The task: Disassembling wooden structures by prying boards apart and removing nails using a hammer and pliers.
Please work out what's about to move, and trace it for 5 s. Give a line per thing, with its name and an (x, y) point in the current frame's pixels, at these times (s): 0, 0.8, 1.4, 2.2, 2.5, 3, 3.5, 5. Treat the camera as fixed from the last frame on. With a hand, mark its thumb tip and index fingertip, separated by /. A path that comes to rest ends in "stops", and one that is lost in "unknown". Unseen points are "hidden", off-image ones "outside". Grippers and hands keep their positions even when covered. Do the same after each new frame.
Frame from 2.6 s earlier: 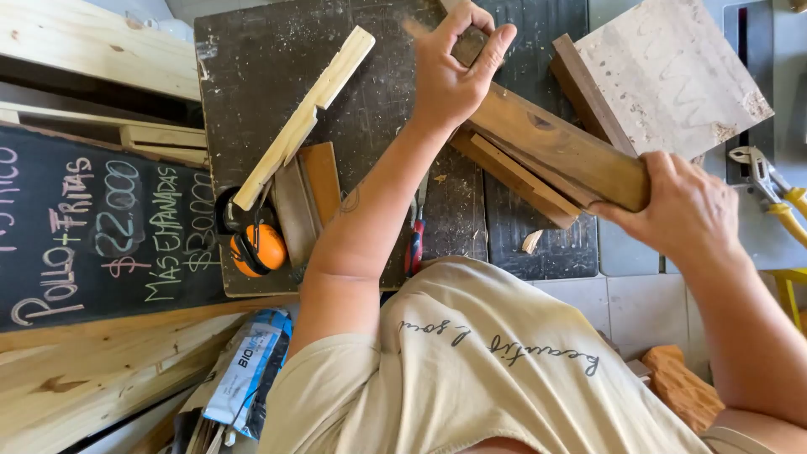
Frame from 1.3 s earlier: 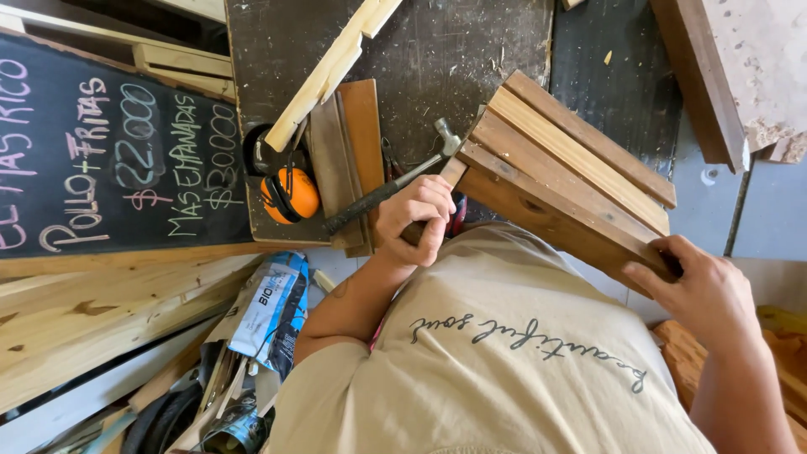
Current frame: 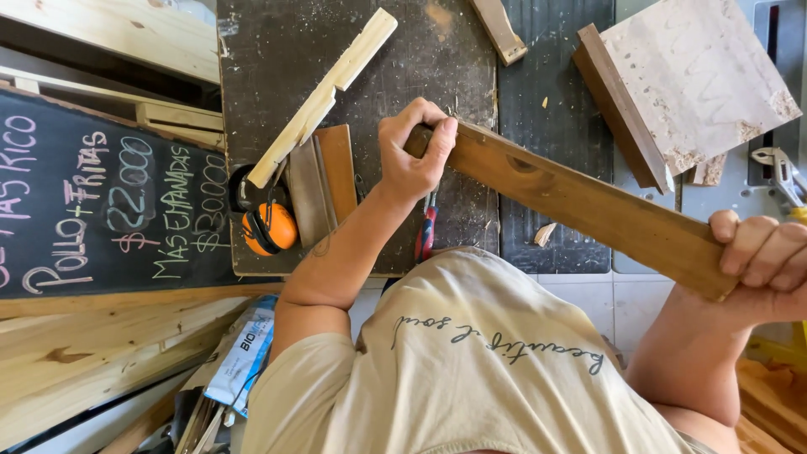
slatted wooden frame: (574, 202) (590, 177) (588, 178) (535, 188) (531, 186) (530, 187) (546, 182) (522, 152)
left hand: (452, 121)/(447, 138) (572, 58)/(546, 76) (563, 78)/(546, 90) (401, 210)/(411, 212) (390, 217)/(399, 226) (397, 209)/(401, 221) (396, 202)/(406, 208) (544, 244)/(562, 201)
right hand: outside/(777, 283) (700, 214)/(688, 231) (701, 210)/(698, 239) (620, 269)/(613, 237) (602, 297)/(586, 235) (666, 284)/(618, 240) (659, 269)/(633, 214) (583, 210)/(599, 193)

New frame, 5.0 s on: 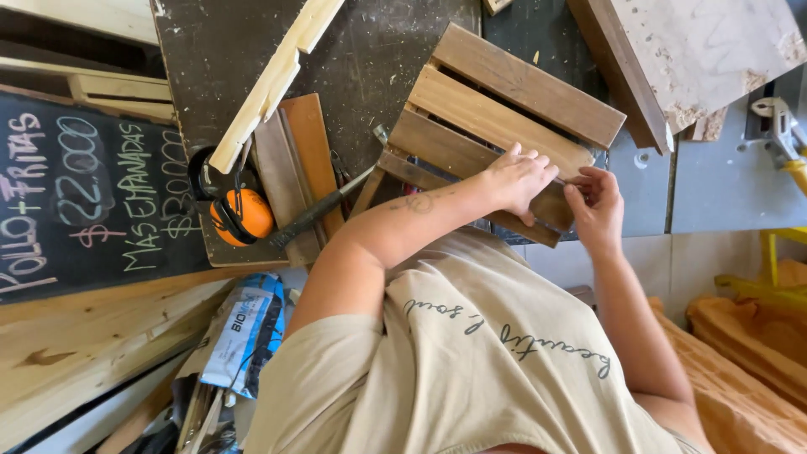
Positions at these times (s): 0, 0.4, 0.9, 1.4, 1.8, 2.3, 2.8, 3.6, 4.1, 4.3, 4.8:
slatted wooden frame: (504, 126) (506, 125) (511, 120) (515, 103) (508, 108) (507, 105) (516, 93) (515, 78) (506, 74) stops
dark brown wooden slat: (467, 154) (479, 169) (493, 167) (530, 149) (416, 79) (280, 113) (327, 156) (341, 173) stops
light brown wooden slat: (502, 122) (502, 122) (502, 122) (502, 122) (502, 122) (502, 122) (502, 122) (491, 115) (501, 112) (510, 105) (318, 41)
brown board with edge strip: hidden hidden hidden (514, 202) (504, 198) (486, 196) (498, 200) (534, 202) (511, 199) (509, 197) (493, 202)
left hand: (528, 222)/(547, 177) (526, 230)/(542, 178) (530, 208)/(552, 170) (523, 178)/(546, 130) (447, 124)/(465, 66) (231, 103)/(225, 75) (386, 186)/(384, 136) (553, 135)/(574, 105) (547, 144)/(586, 102) (556, 136)/(596, 86) (296, 30)/outside
right hand: (568, 187)/(584, 168) (533, 222)/(533, 218) (537, 212)/(536, 213) (538, 214)/(537, 220) (546, 215)/(545, 219) (549, 209)/(550, 214) (588, 150)/(604, 152) (503, 223)/(533, 203) (494, 220)/(518, 207) (495, 222)/(519, 213) (500, 227)/(526, 217)

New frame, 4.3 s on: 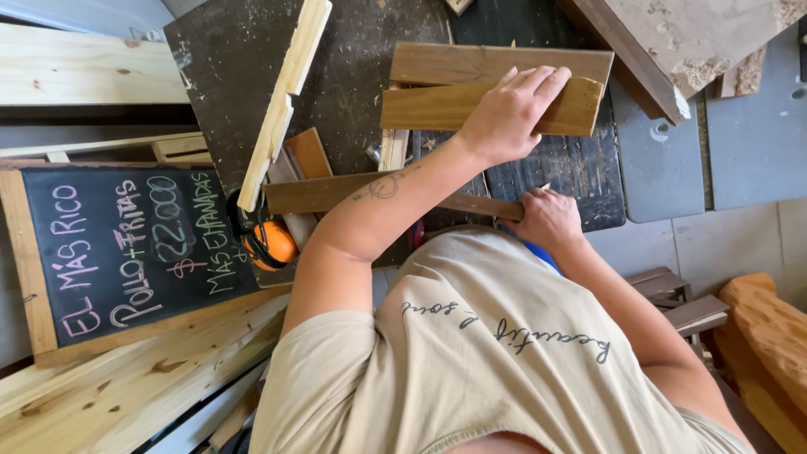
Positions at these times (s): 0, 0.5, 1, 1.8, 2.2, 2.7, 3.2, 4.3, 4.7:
slatted wooden frame: (498, 66) (493, 68) (478, 61) (480, 71) (481, 72) (480, 71) (474, 72) (478, 80) (480, 80)
light brown wooden slat: (485, 107) (263, 103) (265, 122) (259, 99) (264, 114) (274, 127) (248, 108) (343, 201) (398, 212)
brown board with edge strip: (485, 206) (471, 212) (467, 213) (468, 216) (472, 217) (468, 216) (468, 218) (488, 221) (488, 221)
left hand: (541, 130)/(568, 73) (241, 100)/(207, 53) (203, 114)/(193, 104) (201, 58)/(177, 72) (167, 91)/(180, 118) (193, 124)/(198, 144) (153, 93)/(154, 102) (358, 233)/(368, 237) (434, 253)/(455, 242)
right hand: (503, 223)/(529, 210) (509, 227)/(537, 214) (511, 226)/(541, 212) (509, 230)/(543, 215) (514, 231)/(545, 216) (513, 231)/(544, 214) (514, 230)/(543, 219) (482, 109)/(480, 44) (481, 110)/(479, 43)

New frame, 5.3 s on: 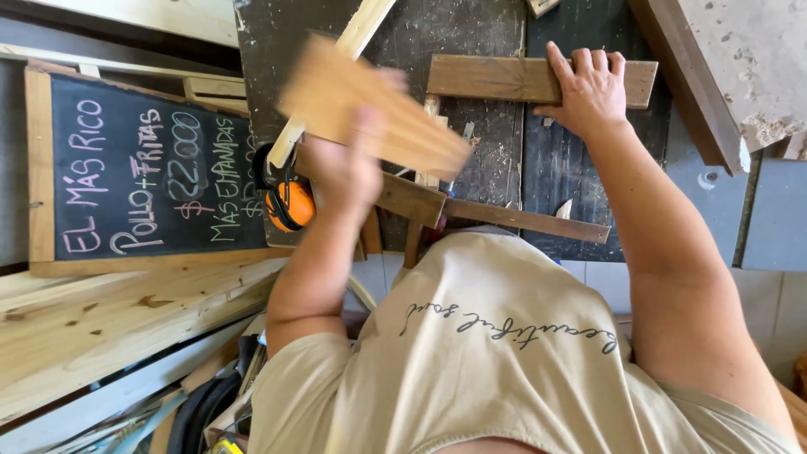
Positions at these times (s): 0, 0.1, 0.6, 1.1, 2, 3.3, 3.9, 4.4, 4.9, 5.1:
slatted wooden frame: (536, 81) (538, 81) (533, 76) (540, 76) (487, 80) (480, 136) (513, 116) (524, 125) (513, 128) (496, 119)
dark brown wooden slat: (397, 195) (397, 195) (397, 195) (397, 195) (330, 153) (389, 97) stops
light brown wooden slat: (376, 113) (317, 124) (347, 176) (348, 171) (328, 165) (334, 172) stops
brown board with edge strip: (523, 221) (523, 221) (523, 221) (489, 212) (439, 167) (472, 153) (496, 122) (517, 127) (507, 128) (489, 119)
left hand: (370, 108)/(356, 70) (272, 99)/(243, 77) (301, 152)/(294, 152) (363, 204)/(375, 158) (364, 158)/(336, 138) (377, 129)/(388, 116) (427, 67)/(421, 88) (405, 83)/(421, 101) (348, 90)/(407, 109) (296, 62)/(393, 108)
right hand: (535, 111)/(551, 42) (549, 113)/(567, 43) (616, 105)/(623, 60) (517, 232)/(523, 200) (521, 185)/(534, 160) (569, 140)/(602, 147) (578, 122)/(604, 120) (585, 128)/(610, 141) (579, 128)/(608, 148) (566, 121)/(601, 142)

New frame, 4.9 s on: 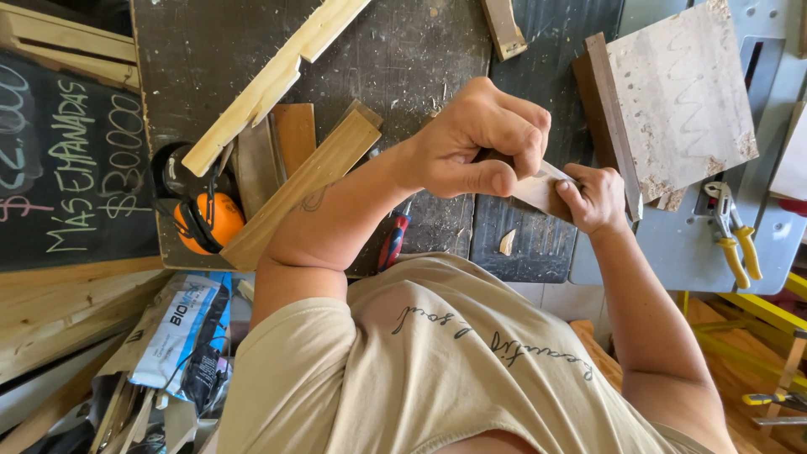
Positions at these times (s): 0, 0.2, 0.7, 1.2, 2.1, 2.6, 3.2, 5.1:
slatted wooden frame: (542, 189) (527, 178) (473, 149) (443, 123) (493, 182) (484, 198) (485, 194) (493, 142)
brown board with edge strip: (545, 192) (530, 181) (486, 153) (474, 162) (428, 215) stops
notched wooden leg piece: hidden hidden (393, 111) (329, 101) (336, 144) (329, 218) (340, 219) (324, 61)
left hand: (512, 186)/(511, 188) (462, 148)/(493, 183) (364, 70)/(427, 123) (294, 27)/(351, 74) (285, 86)/(298, 117) (254, 269)/(279, 270) (278, 279)/(297, 270) outside
right hand: (559, 180)/(574, 197) (549, 172)/(568, 191) (514, 155)/(531, 177) (494, 163)/(470, 201) (544, 158)/(571, 150) (543, 200)/(560, 187) (538, 206)/(556, 183) (533, 151)/(555, 170)

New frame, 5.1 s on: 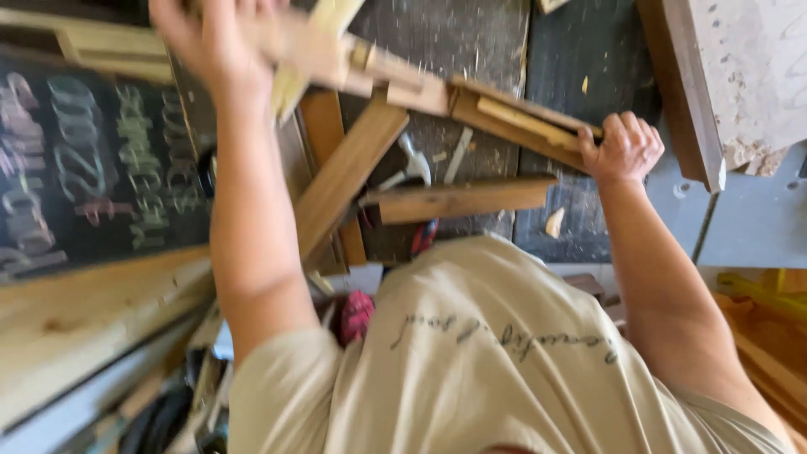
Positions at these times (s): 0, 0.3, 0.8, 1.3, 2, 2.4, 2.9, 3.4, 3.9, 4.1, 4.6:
slatted wooden frame: (530, 126) (519, 119) (528, 122) (549, 127) (526, 99) (542, 126) (521, 168) (535, 167) stops
notched wooden leg piece: (334, 61) (306, 58) (321, 71) (298, 89) (243, 130) (214, 299) (292, 293) (432, 274) (638, 223) (667, 212) (666, 200)
left hand: outside outside/(181, 11) outside/(193, 10) unknown
right hand: (583, 120)/(611, 140) (590, 126)/(616, 143) (596, 111)/(621, 123) (531, 154)/(574, 89) (537, 140)/(566, 135) (543, 137)/(565, 162) (493, 185)/(536, 148) (508, 280)/(528, 232) (662, 281)/(700, 262) (668, 269)/(710, 256) (643, 224)/(689, 217)

